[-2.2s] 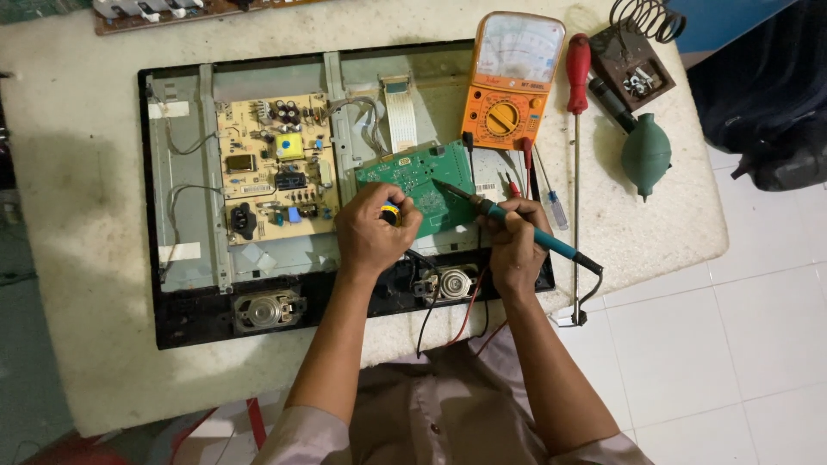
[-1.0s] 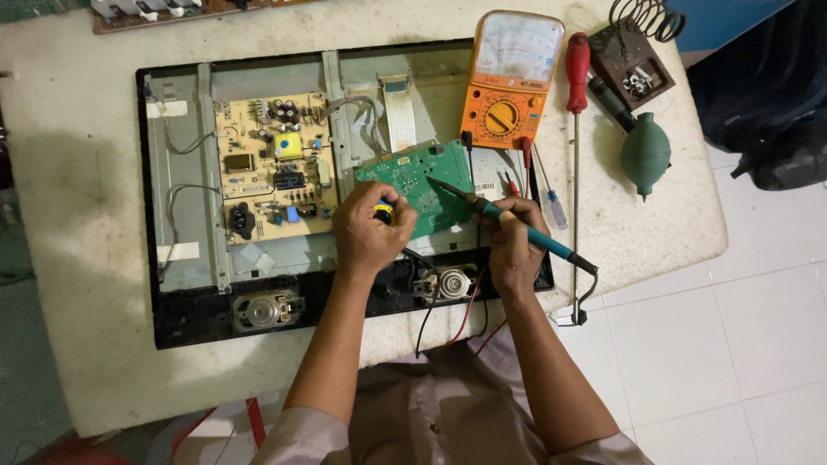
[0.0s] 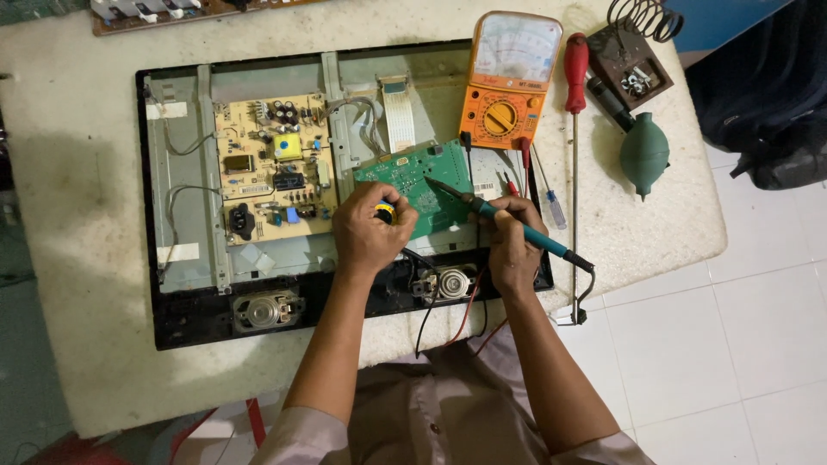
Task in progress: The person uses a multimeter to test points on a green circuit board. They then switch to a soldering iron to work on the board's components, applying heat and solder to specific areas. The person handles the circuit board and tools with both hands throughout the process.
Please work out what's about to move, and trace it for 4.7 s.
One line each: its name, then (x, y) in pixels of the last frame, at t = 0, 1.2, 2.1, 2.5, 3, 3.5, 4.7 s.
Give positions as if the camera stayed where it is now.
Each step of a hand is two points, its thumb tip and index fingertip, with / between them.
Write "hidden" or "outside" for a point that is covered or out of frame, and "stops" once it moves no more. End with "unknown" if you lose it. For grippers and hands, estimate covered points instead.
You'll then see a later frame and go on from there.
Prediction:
teal-handled soldering iron: (508, 221) (500, 217) (496, 212) (493, 211) (492, 210) (489, 212) (518, 221)
right hand: (498, 212)/(488, 202) (487, 204)/(480, 194) (486, 204)/(482, 191) (485, 204)/(480, 189) (483, 204)/(479, 189) (478, 205)/(473, 189) (509, 213)/(499, 190)

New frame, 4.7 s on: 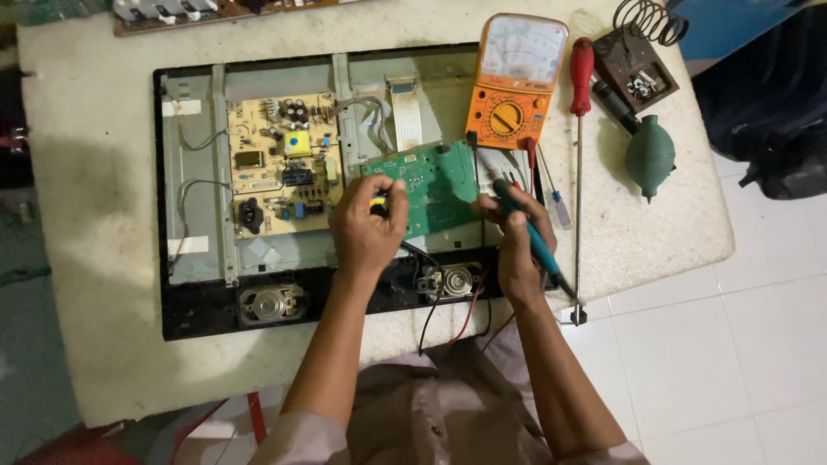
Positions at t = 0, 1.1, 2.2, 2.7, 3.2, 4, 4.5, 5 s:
teal-handled soldering iron: (522, 220) (504, 233) (501, 227) (501, 227) (497, 225) (496, 224) stops
small yellow solder wire spool: (379, 205) (366, 222) (360, 217) stops
left hand: (400, 190)/(400, 194) (397, 209)/(394, 205) (383, 198)/(379, 202) (383, 196)/(383, 191) (385, 195)/(385, 191) (386, 195)/(385, 190) (387, 195)/(386, 190) (379, 196)/(379, 196)
right hand: (513, 211)/(504, 189) (479, 225)/(484, 212) (502, 220)/(493, 209) (499, 220)/(489, 208) (495, 220)/(488, 208) (492, 219)/(483, 209) (492, 220)/(482, 208) (486, 219)/(476, 207)

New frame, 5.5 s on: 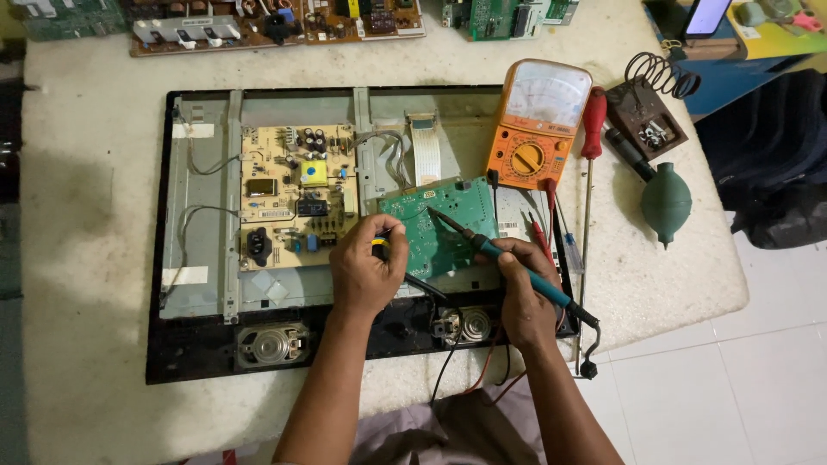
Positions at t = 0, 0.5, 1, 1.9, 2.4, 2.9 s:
small yellow solder wire spool: (380, 247) (380, 246) (381, 246) (380, 246) (406, 277) (408, 276)
left hand: (397, 227)/(398, 226) (398, 227)/(398, 225) (398, 226)/(398, 223) (398, 226)/(398, 225) (440, 273)/(440, 269) (442, 272)/(447, 267)
right hand: (505, 254)/(494, 241) (504, 253)/(492, 241) (504, 254)/(492, 241) (505, 256)/(494, 243) (479, 282)/(498, 256) (474, 284)/(499, 256)

